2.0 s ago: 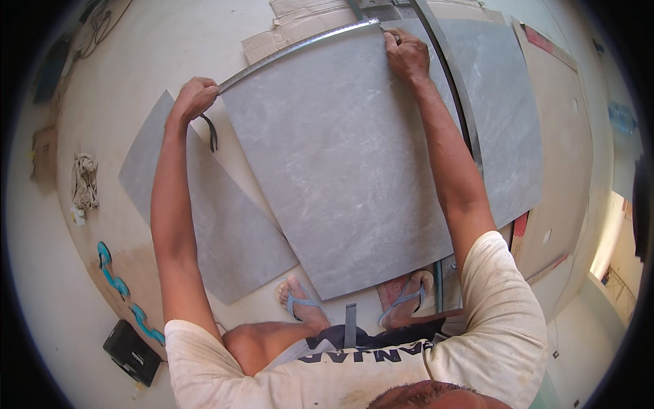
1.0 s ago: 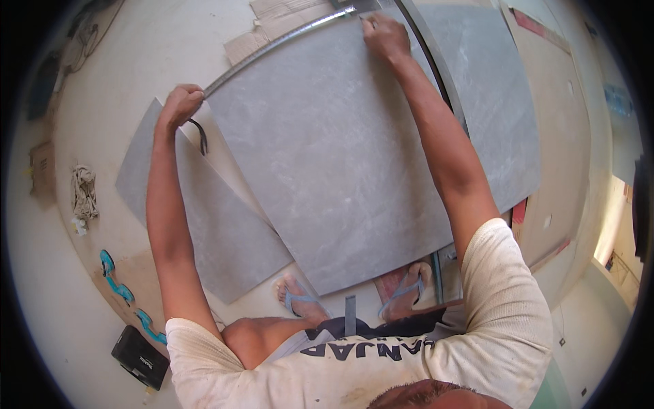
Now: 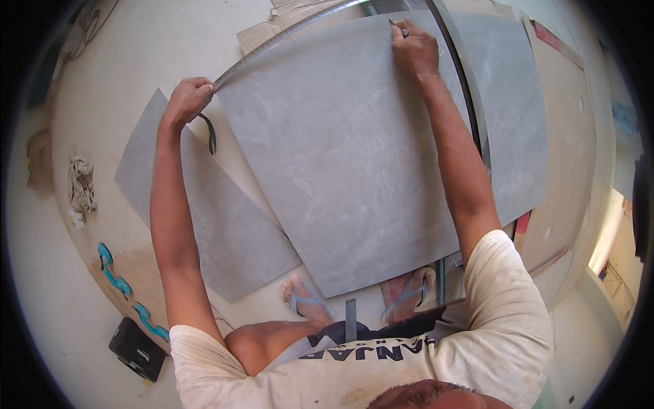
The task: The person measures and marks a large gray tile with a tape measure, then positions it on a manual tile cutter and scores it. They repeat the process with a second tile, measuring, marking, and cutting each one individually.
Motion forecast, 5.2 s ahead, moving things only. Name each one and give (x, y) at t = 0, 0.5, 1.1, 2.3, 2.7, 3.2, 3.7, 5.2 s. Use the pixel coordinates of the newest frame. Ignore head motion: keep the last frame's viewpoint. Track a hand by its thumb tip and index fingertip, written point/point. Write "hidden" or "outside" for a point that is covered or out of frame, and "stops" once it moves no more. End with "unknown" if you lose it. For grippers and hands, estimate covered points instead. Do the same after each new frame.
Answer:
steel tape measure with black strap: (276, 39) (282, 15) (310, 14) (316, 15) (319, 18) (313, 15) (314, 14) (296, 37)
left hand: (208, 91)/(209, 98) (261, 38)/(259, 34) (295, 24)/(295, 21) (300, 25)/(301, 20) (303, 27)/(303, 22) (297, 24)/(298, 20) (298, 22)/(297, 19) (230, 66)/(233, 63)

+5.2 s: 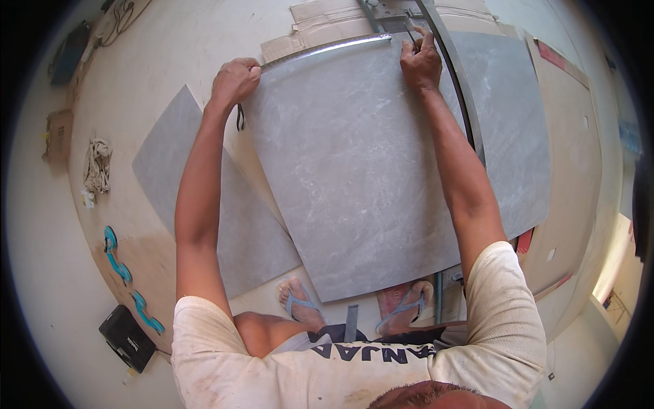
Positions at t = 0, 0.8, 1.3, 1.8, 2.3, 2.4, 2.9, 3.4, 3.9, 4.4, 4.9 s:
steel tape measure with black strap: (314, 49) (317, 48) (319, 50) (298, 58) (297, 62) (297, 62) (296, 62) (299, 60) (295, 76) (350, 208) (357, 283)
short dark pencil: (413, 40) (405, 45) (409, 43) (407, 44) (409, 45) (409, 44) (409, 45) (409, 46) (420, 112) (458, 189) (438, 235)
left hand: (253, 69)/(256, 68) (259, 67)/(262, 64) (265, 66)/(263, 66) (232, 87)/(230, 91) (234, 89)/(234, 88) (234, 89)/(235, 88) (231, 91)/(236, 87) (229, 93)/(234, 90) (220, 121)/(224, 120) (256, 223)/(257, 218) (299, 308)/(296, 304)
right hand: (407, 42)/(409, 36) (395, 41)/(396, 33) (402, 39)/(402, 37) (400, 38)/(403, 37) (403, 39)/(404, 37) (402, 38)/(404, 37) (402, 38)/(404, 37) (401, 39)/(403, 38) (421, 118)/(419, 110) (462, 206)/(457, 190) (439, 249)/(431, 238)

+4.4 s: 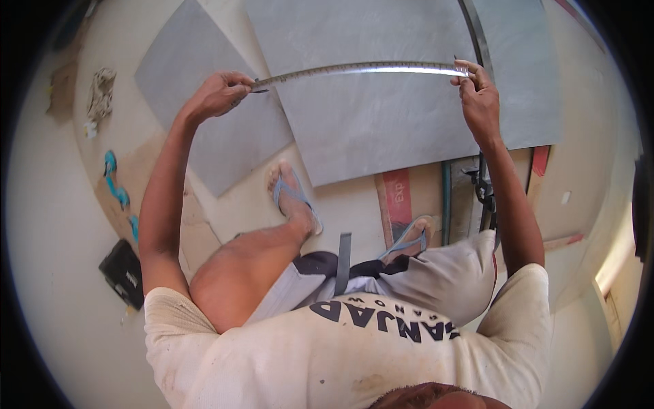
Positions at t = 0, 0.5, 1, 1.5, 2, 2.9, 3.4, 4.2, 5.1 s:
steel tape measure with black strap: (342, 67) (353, 165) (365, 159) (366, 164) (367, 168) (354, 132) (341, 156) (350, 160) (350, 159)
short dark pencil: (460, 63) (444, 122) (451, 132) (464, 145) (454, 166) (440, 160) (431, 158) (453, 146) (456, 149)
left hand: (246, 91)/(249, 91) (288, 193)/(285, 192) (305, 179)/(303, 180) (310, 178)/(310, 177) (310, 180)/(306, 185) (309, 170)/(305, 177) (287, 175)/(284, 176) (297, 174)/(295, 175) (295, 172)/(294, 172)
right hand: (465, 80)/(459, 66) (445, 139)/(436, 125) (444, 144)/(446, 129) (453, 156)/(456, 140) (447, 166)/(452, 156) (430, 147)/(426, 151) (426, 155)/(433, 149) (440, 150)/(442, 140) (445, 152)/(446, 143)

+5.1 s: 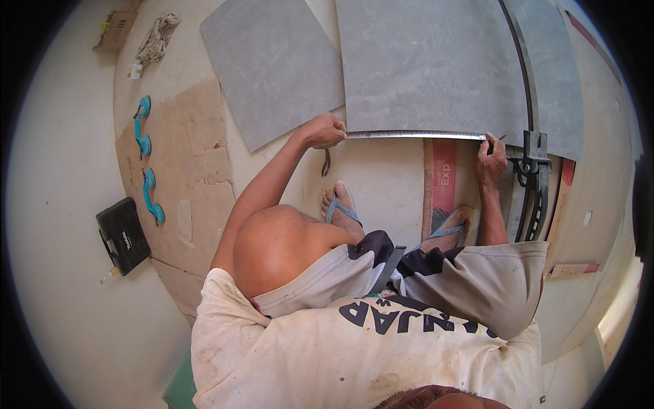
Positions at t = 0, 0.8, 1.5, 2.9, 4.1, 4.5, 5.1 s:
short dark pencil: (499, 140) (501, 142) (502, 145) (495, 145) (491, 150) (493, 150) (487, 152)
right hand: (488, 142)/(490, 134) (489, 142)/(491, 135) (489, 142)/(489, 138) (488, 147)/(488, 145) (486, 149)/(486, 146) (491, 150)/(491, 140) (486, 151)/(486, 150)

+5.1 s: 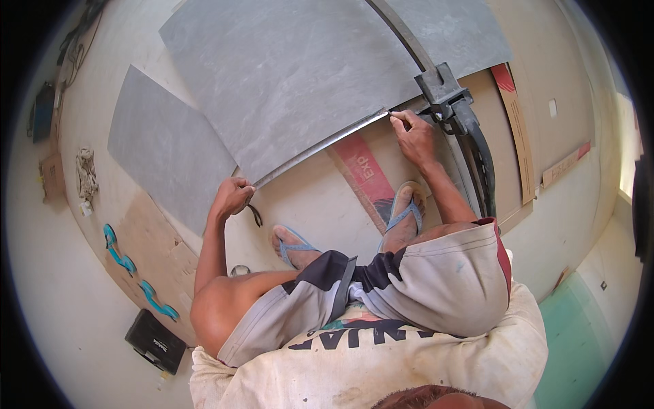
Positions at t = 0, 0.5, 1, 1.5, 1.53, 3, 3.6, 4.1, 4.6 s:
steel tape measure with black strap: (310, 152) (308, 150) (308, 148) (305, 149) (305, 149) (308, 148) (306, 147) (250, 141) (184, 194)
short dark pencil: (396, 118) (391, 113) (391, 111) (388, 111) (386, 110) (391, 116) (391, 110) (389, 109) (384, 157)
left hand: (252, 189)/(248, 198) (251, 191)/(248, 198) (252, 190)/(248, 198) (251, 188)/(248, 195) (250, 188)/(247, 196) (252, 186)/(248, 195) (250, 187)/(247, 194) (234, 181)/(236, 186) (173, 168)/(176, 182)
right hand: (395, 118)/(395, 116) (391, 113)/(390, 111) (389, 114)/(390, 113) (387, 113)/(387, 110) (387, 113)/(388, 110) (389, 116)/(390, 114) (390, 112)/(391, 112) (390, 109)/(390, 108) (380, 159)/(382, 156)

